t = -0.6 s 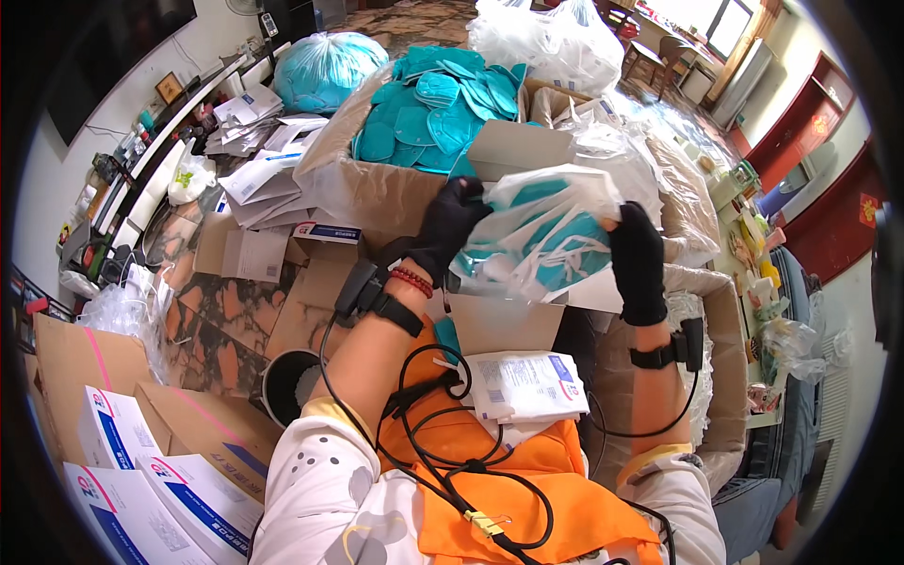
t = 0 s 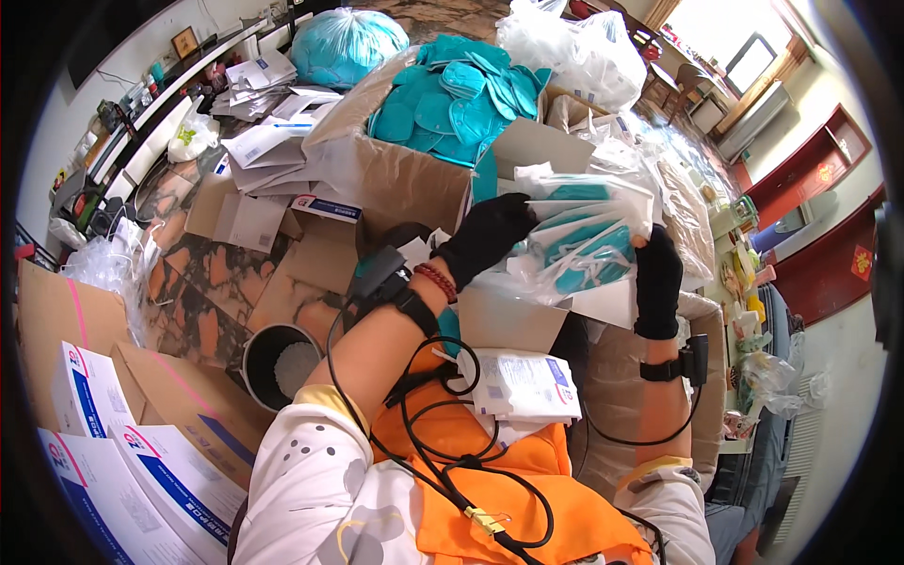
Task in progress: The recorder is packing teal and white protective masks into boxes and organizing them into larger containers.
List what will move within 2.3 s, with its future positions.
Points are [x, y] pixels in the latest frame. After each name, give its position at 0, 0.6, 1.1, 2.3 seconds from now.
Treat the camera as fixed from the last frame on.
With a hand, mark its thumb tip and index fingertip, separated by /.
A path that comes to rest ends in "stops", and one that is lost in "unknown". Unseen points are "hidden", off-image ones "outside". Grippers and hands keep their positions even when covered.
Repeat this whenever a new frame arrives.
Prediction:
bunch of teal masks in clear and white wrappers: [581, 233] [587, 243] [634, 255] [686, 267]
teal mask with white straps: hidden hidden [528, 219] [578, 171]
left hand: [528, 217]/[530, 207] [541, 230]/[546, 212] [512, 228]/[496, 222] [490, 216]/[488, 219]
right hand: [636, 237]/[638, 231] [632, 252]/[629, 241] [684, 269]/[687, 249] [711, 288]/[715, 268]

